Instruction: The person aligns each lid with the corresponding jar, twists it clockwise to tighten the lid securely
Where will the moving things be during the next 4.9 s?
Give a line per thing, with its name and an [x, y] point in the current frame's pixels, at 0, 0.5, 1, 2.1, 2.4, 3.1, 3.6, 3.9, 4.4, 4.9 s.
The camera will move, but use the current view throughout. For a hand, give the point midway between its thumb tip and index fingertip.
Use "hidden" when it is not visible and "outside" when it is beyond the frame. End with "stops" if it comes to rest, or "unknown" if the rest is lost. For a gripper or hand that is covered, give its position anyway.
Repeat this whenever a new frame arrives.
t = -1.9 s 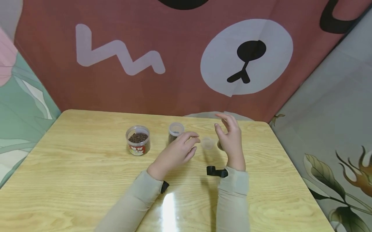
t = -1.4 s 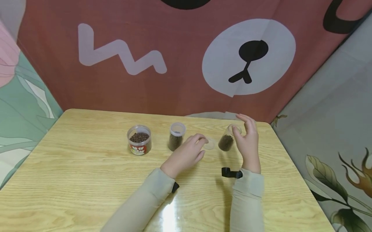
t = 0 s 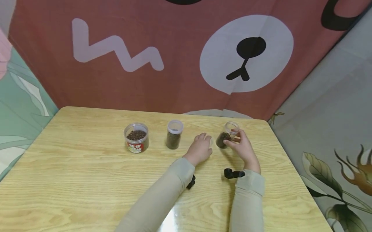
translucent round plastic lid: [209, 141] [210, 141] [210, 142] [208, 138] [207, 137] [211, 127] [216, 126] [221, 125] [226, 129] [226, 130]
left hand: [212, 142] [211, 142] [213, 144] [210, 141] [211, 134] [217, 126] [220, 127] [222, 128] [226, 132] [226, 132]
right hand: [230, 135] [230, 135] [230, 135] [224, 140] [223, 141] [223, 141] [223, 141] [224, 142] [222, 137] [223, 137]

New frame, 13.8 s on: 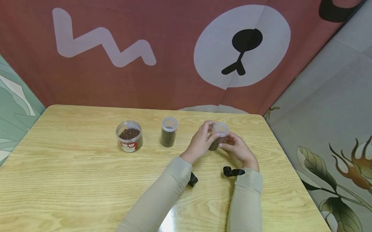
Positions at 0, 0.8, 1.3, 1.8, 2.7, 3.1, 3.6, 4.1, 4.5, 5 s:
small clear jar of coffee beans: [217, 140] [216, 140] [217, 139] [217, 140] [217, 140] [217, 139] [217, 140] [214, 138] [210, 138] [205, 135]
translucent round plastic lid: [221, 129] [220, 129] [220, 129] [220, 129] [221, 128] [221, 129] [220, 128] [218, 129] [214, 128] [208, 125]
left hand: [219, 128] [218, 126] [218, 126] [220, 127] [221, 127] [220, 127] [219, 128] [215, 130] [210, 129] [205, 126]
right hand: [221, 140] [221, 141] [221, 141] [220, 140] [220, 140] [220, 140] [220, 140] [218, 140] [214, 139] [209, 137]

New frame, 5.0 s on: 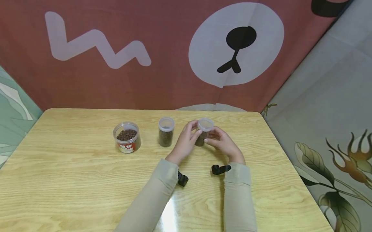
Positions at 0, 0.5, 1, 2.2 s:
left hand: [202, 125] [196, 124] stops

